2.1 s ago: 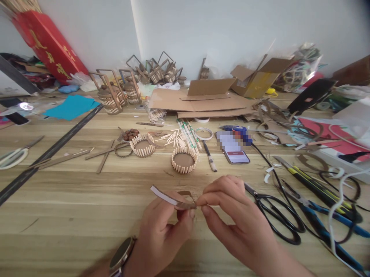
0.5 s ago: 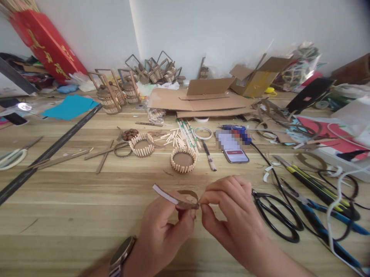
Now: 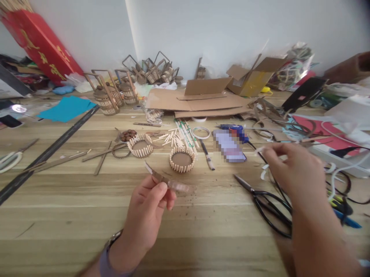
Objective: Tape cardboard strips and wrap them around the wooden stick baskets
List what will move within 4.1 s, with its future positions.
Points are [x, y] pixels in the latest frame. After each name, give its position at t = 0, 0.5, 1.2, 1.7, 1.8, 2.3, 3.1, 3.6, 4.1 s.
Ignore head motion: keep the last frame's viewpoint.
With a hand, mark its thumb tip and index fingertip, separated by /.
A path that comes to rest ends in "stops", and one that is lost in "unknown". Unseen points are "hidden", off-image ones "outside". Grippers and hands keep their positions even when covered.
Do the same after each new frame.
long brown cardboard strip: [172, 185] [187, 221] [188, 212] [196, 205] [201, 207] [138, 146] [158, 157] [156, 157] [151, 157]
white tape backing piece: [258, 152] [256, 161] [252, 175] stops
white tape backing piece: [149, 168] [186, 179] [197, 182] [196, 186] [197, 189] hidden hidden hidden [225, 168]
left hand: [169, 182]/[168, 190] [186, 208]/[192, 221] [199, 200]/[196, 210] [195, 208]/[199, 222] [195, 210]/[202, 223] [206, 198]/[205, 215] [196, 199]/[195, 212] [198, 196]/[198, 210] [189, 191]/[191, 204]

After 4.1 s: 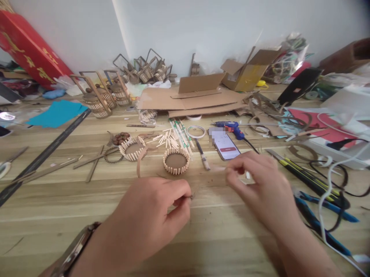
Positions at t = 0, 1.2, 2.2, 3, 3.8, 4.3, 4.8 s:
long brown cardboard strip: [139, 163] [199, 211] [263, 229] [345, 188] [304, 163] [310, 168] [310, 172]
round wooden stick basket: [176, 161] [176, 161] [177, 162] [185, 187] [188, 198] [189, 201] [190, 204]
left hand: [180, 198]/[182, 211] [184, 231]/[191, 260] [185, 180]/[185, 175] [194, 179]/[184, 192] [195, 173]/[197, 194] unknown
right hand: [232, 168]/[232, 175] [307, 139]/[296, 136] [234, 181]/[242, 186] [206, 174]/[207, 179] [193, 184]/[201, 192] [193, 187]/[200, 194] [194, 188]/[203, 195]

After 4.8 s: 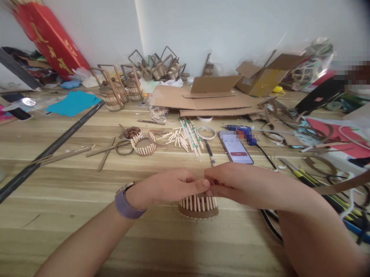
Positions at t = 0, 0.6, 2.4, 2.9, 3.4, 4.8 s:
long brown cardboard strip: [341, 185] [342, 187] [338, 193] [343, 204] [204, 182] [203, 183]
round wooden stick basket: [198, 203] [199, 205] [197, 195] [195, 191] [196, 180] [197, 174]
left hand: [214, 184]/[204, 203] [214, 183]/[207, 204] [200, 193]/[184, 200] [199, 193]/[193, 202] [201, 187]/[190, 199] [197, 185]/[190, 195]
right hand: [206, 188]/[214, 196] [204, 189]/[213, 197] [212, 182]/[205, 191] [207, 182]/[209, 193] [214, 175]/[206, 180] [213, 173]/[209, 181]

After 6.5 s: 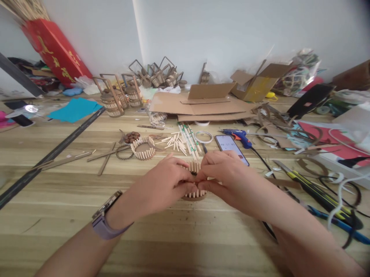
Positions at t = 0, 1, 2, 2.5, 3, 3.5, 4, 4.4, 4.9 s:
long brown cardboard strip: [280, 182] [197, 183] [198, 182] [212, 182] [202, 181] [199, 181] [202, 176] [200, 180] [198, 180]
round wooden stick basket: [195, 182] [194, 179] [193, 178] [191, 175] [193, 177] [194, 177] [189, 167] [191, 177] [191, 174]
left hand: [201, 187]/[197, 196] [201, 186]/[196, 197] [199, 186]/[196, 194] [197, 180]/[191, 191] [192, 183]/[189, 195] [201, 183]/[197, 194] [188, 175]/[189, 185] [191, 182]/[187, 196] [198, 179]/[193, 193]
right hand: [200, 179]/[198, 185] [202, 179]/[203, 187] [209, 175]/[205, 184] [208, 181]/[200, 177] [214, 175]/[205, 178] [203, 180]/[201, 186] [213, 175]/[210, 172] [212, 172]/[204, 176] [203, 178]/[199, 182]

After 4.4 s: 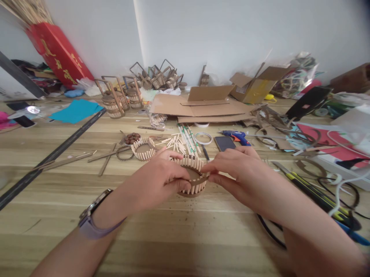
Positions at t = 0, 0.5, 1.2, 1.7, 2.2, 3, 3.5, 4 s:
long brown cardboard strip: [199, 180] [197, 180] [198, 172] [199, 176] [196, 175] [199, 171] [199, 178] [202, 182]
round wooden stick basket: [191, 177] [191, 175] [181, 164] [190, 174] [191, 171] [189, 167] [192, 172] [196, 178]
left hand: [190, 182]/[186, 196] [197, 180]/[193, 193] [185, 167]/[184, 179] [193, 178]/[190, 190] [198, 177]/[193, 188] [191, 174]/[189, 187] [191, 180]/[187, 191] [201, 184]/[196, 197]
right hand: [211, 173]/[203, 177] [202, 179]/[198, 182] [210, 172]/[200, 168] [210, 167]/[200, 175] [203, 171]/[196, 174] [212, 165]/[202, 165] [211, 172]/[203, 173] [205, 182]/[201, 181]

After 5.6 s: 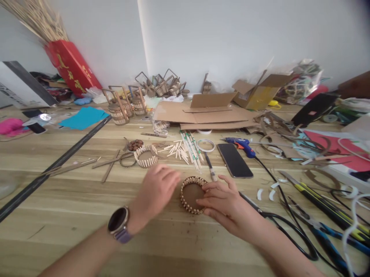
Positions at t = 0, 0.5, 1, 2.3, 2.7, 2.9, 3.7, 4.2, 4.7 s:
short brown cardboard strip: hidden [146, 151] [173, 189] [181, 187] [181, 183] [171, 179] [180, 193] [184, 205] [173, 192]
roll of white double-sided tape: [205, 145] [205, 145] [205, 145] [205, 145] [204, 143] [200, 153] [197, 179] [206, 194] hidden
left hand: [177, 177]/[181, 172] [164, 154]/[164, 158] [192, 211]/[199, 221] [178, 189]/[181, 195] [175, 186]/[178, 191] [173, 182]/[173, 186] [184, 197]/[185, 197] [185, 205]/[186, 209] [190, 205]/[190, 212]
right hand: [204, 209]/[196, 205] [201, 209]/[196, 206] [208, 207]/[203, 205] [204, 156]/[205, 151] [205, 148]/[206, 144] [202, 163]/[202, 163] [209, 186]/[198, 187] [207, 197]/[203, 202] [204, 196]/[199, 201]

